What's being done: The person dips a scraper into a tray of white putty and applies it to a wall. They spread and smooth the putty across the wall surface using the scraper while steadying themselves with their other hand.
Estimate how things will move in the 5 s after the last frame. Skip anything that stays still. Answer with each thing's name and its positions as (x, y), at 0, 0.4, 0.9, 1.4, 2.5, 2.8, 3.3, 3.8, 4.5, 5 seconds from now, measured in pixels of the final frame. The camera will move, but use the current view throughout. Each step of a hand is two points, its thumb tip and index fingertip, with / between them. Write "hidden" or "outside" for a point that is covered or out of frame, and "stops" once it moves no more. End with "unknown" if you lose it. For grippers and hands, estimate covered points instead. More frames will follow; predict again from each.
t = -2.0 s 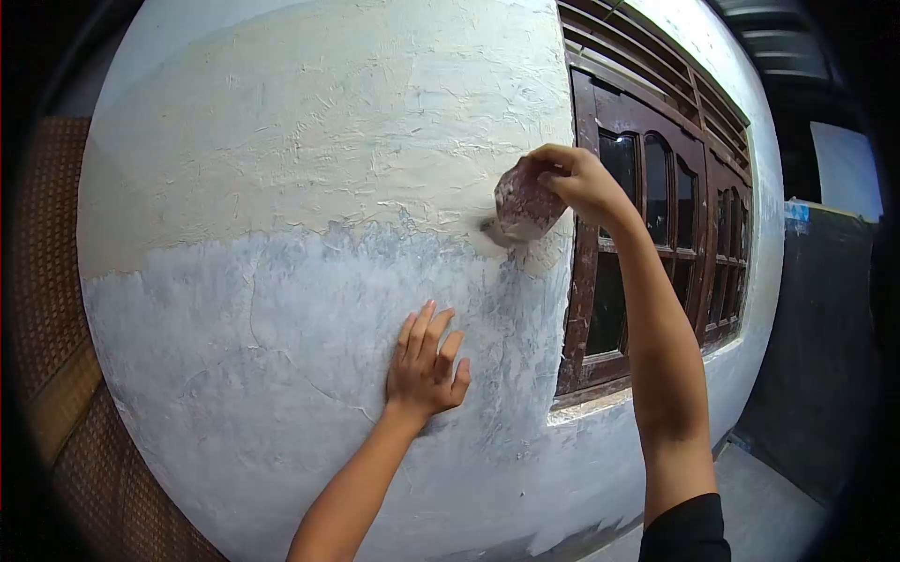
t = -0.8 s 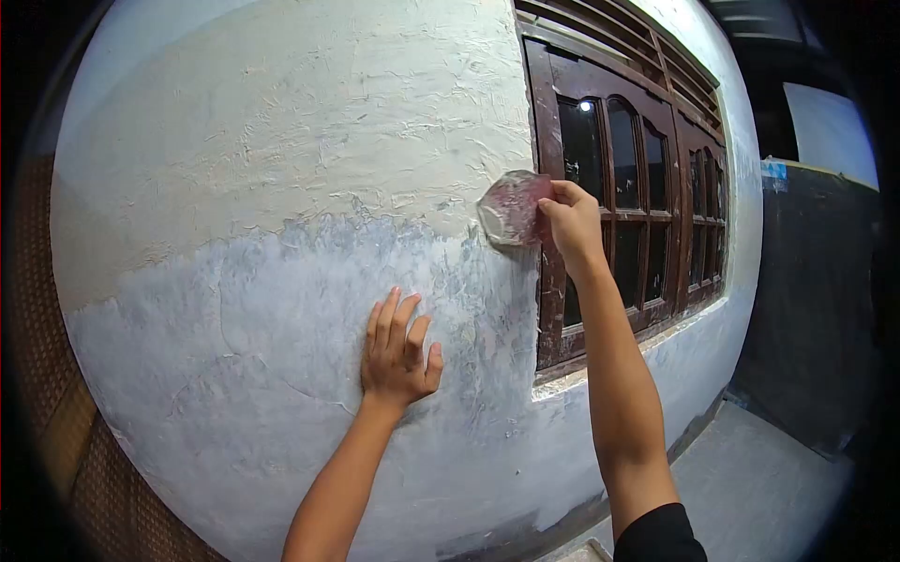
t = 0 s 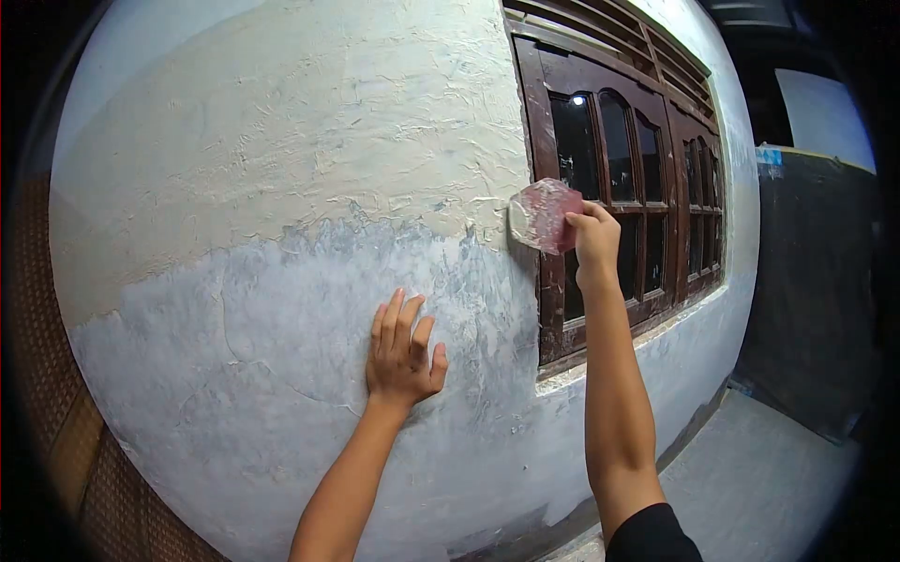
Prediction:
red plastic putty scraper: (547, 216) (543, 212) (544, 219) (522, 213) (546, 206) (545, 199) (532, 200) (553, 196) (537, 204) (537, 204)
right hand: (561, 214)/(559, 202) (558, 210)/(556, 198) (562, 214)/(561, 203) (552, 211)/(550, 197) (564, 201)/(565, 188) (566, 189)/(564, 174) (553, 187)/(550, 172) (566, 190)/(563, 177) (559, 190)/(555, 176) (558, 192)/(554, 178)

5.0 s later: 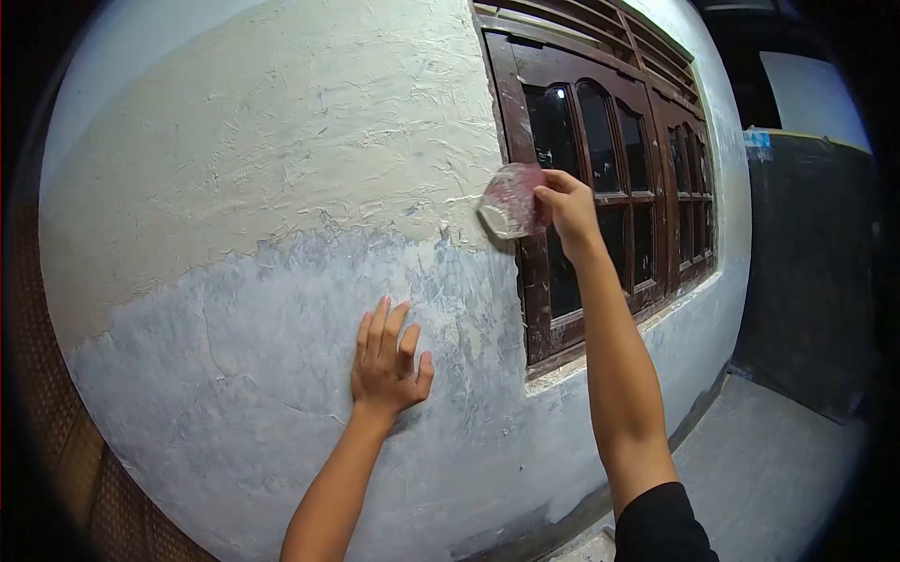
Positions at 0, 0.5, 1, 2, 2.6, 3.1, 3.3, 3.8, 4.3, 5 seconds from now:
red plastic putty scraper: (515, 201) (533, 198) (520, 195) (535, 189) (534, 193) (543, 197) (534, 199) (518, 198) (543, 190) (563, 214)
left hand: (422, 354)/(417, 325) (421, 354)/(415, 325) (422, 355)/(416, 325) (422, 353)/(417, 325) (477, 325)/(481, 295) (479, 331)/(481, 299) stops
right hand: (535, 188)/(531, 173) (548, 185)/(545, 172) (541, 177)/(537, 163) (550, 180)/(545, 167) (551, 184)/(546, 171) (560, 188)/(556, 176) (549, 192)/(545, 178) (538, 188)/(535, 174) (555, 183)/(554, 172) (577, 212)/(576, 198)

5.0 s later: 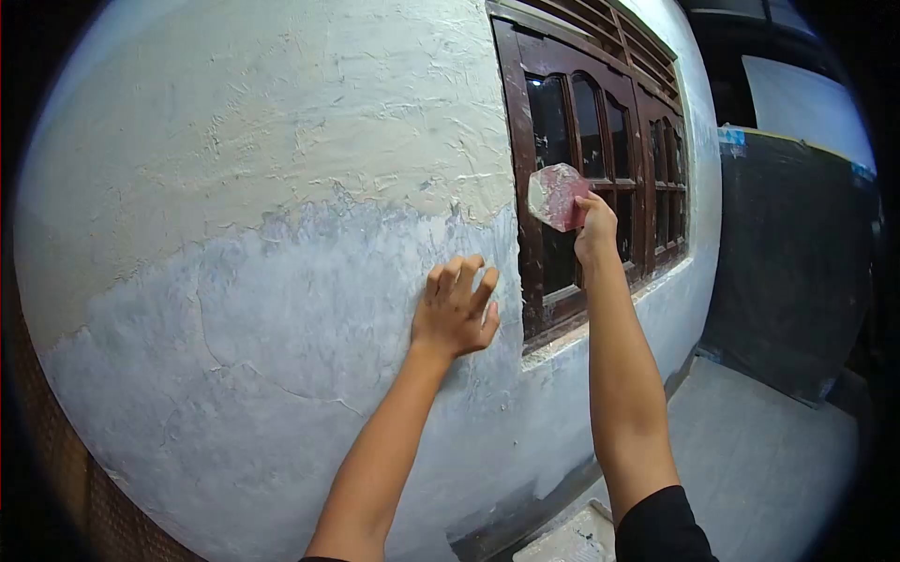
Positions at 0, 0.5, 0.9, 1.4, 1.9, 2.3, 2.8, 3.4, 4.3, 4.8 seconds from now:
red plastic putty scraper: (560, 197) (575, 296) (586, 422) (578, 445) (582, 468) (580, 470) (578, 474) (575, 479) (570, 418) (531, 314)
left hand: (489, 307)/(492, 273) (499, 342)/(506, 317) (545, 469)/(551, 456) (533, 485)/(535, 475) (546, 508)/(547, 499) (548, 510)/(549, 501) (551, 514)/(552, 505) (543, 519)/(543, 510) (505, 438)/(500, 415) (449, 376)/(445, 342)
right hand: (574, 195)/(572, 182) (595, 289)/(592, 279) (603, 417)/(602, 411) (587, 441)/(587, 438) (588, 464)/(588, 462) (583, 466)/(585, 465) (585, 468)/(585, 466) (580, 473)/(579, 470) (584, 414)/(584, 412) (550, 319)/(551, 320)

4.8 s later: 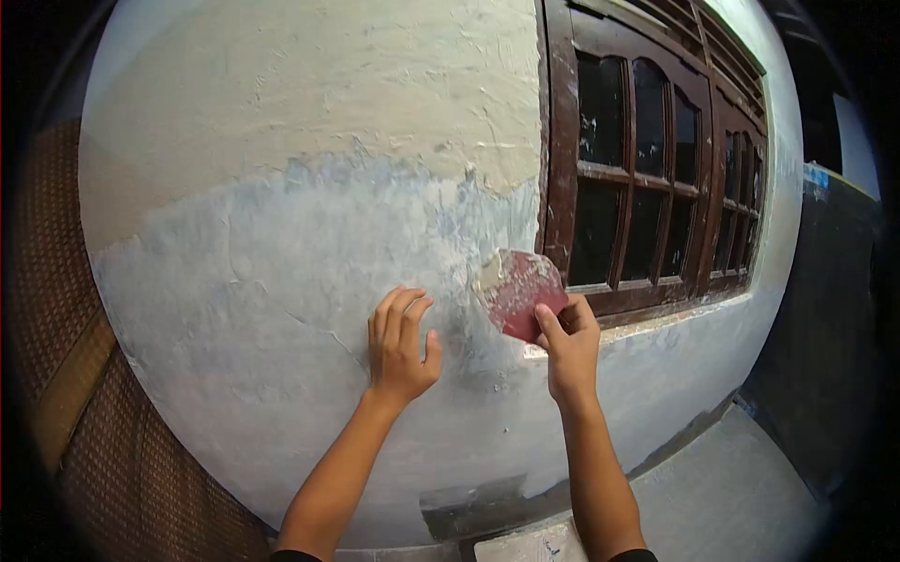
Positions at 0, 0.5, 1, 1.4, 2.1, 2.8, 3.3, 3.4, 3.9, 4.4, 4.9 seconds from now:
red plastic putty scraper: (522, 295) (467, 189) (411, 182) (418, 192) (480, 138) (466, 131) (482, 113) (468, 132) (494, 118) (511, 130) (470, 139)
left hand: (427, 334)/(428, 300) (396, 257)/(392, 214) (375, 252)/(355, 225) (374, 256)/(353, 228) (381, 258)/(364, 232) (390, 264)/(373, 236) (409, 243)/(402, 213) (418, 237)/(410, 207) stops
right hand: (540, 305)/(544, 307) (482, 213)/(492, 215) (401, 226)/(398, 222) (395, 235)/(400, 238) (510, 132)/(508, 112) (482, 115)/(475, 94) (494, 96)/(491, 81) (481, 111)/(477, 94) (509, 104)/(506, 92) (523, 113)/(524, 98) (485, 119)/(486, 103)

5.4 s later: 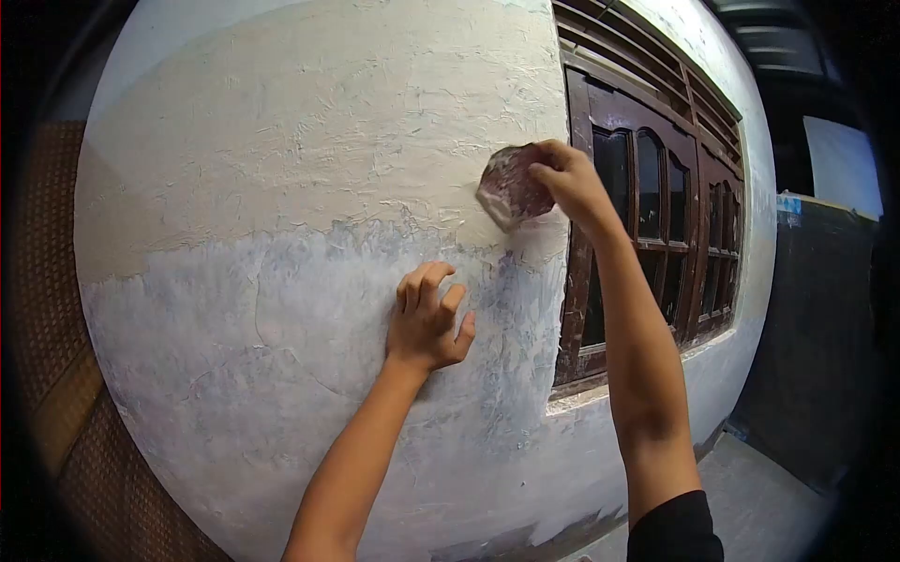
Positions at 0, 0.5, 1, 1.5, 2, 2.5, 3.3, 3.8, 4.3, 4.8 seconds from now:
red plastic putty scraper: (516, 185) (521, 198) (547, 193) (525, 236) (536, 259) (518, 259) (532, 271) (527, 268) (543, 270) (524, 259)
right hand: (529, 168)/(525, 153) (536, 185)/(531, 172) (566, 183)/(562, 171) (544, 222)/(543, 205) (554, 253)/(554, 242) (539, 256)/(541, 248) (549, 270)/(553, 263) (550, 266)/(553, 257) (556, 268)/(558, 258) (548, 255)/(550, 245)

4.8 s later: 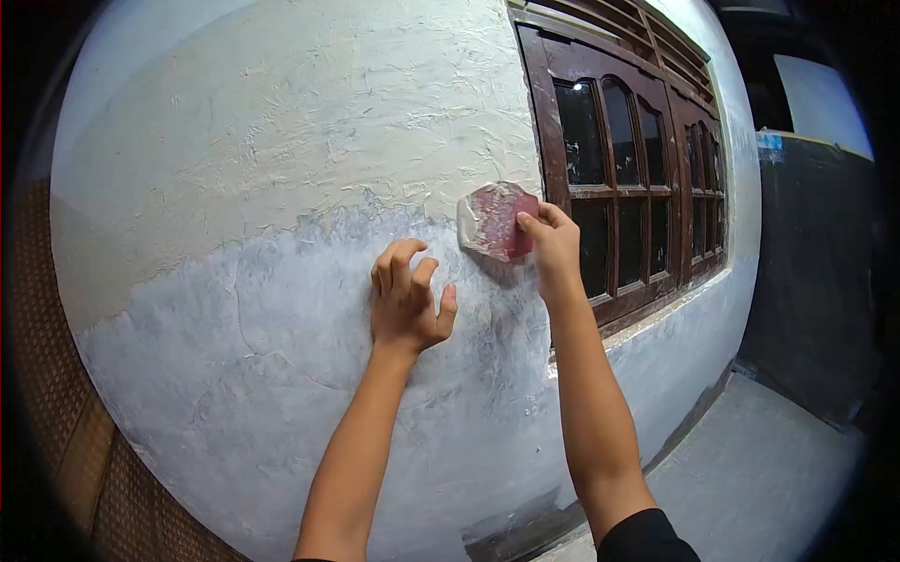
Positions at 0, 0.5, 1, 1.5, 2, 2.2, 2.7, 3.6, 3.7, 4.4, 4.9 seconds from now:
red plastic putty scraper: (499, 222) (530, 232) (488, 170) (441, 145) (443, 148) (453, 127) (472, 148) (524, 180) (531, 176) (536, 212) (529, 219)
right hand: (523, 215)/(524, 204) (541, 227)/(543, 219) (510, 157)/(507, 146) (444, 128)/(430, 113) (443, 129)/(424, 115) (456, 111)/(440, 96) (475, 128)/(468, 115) (538, 157)/(532, 149) (546, 158)/(543, 150) (552, 200)/(550, 191) (548, 205)/(545, 194)

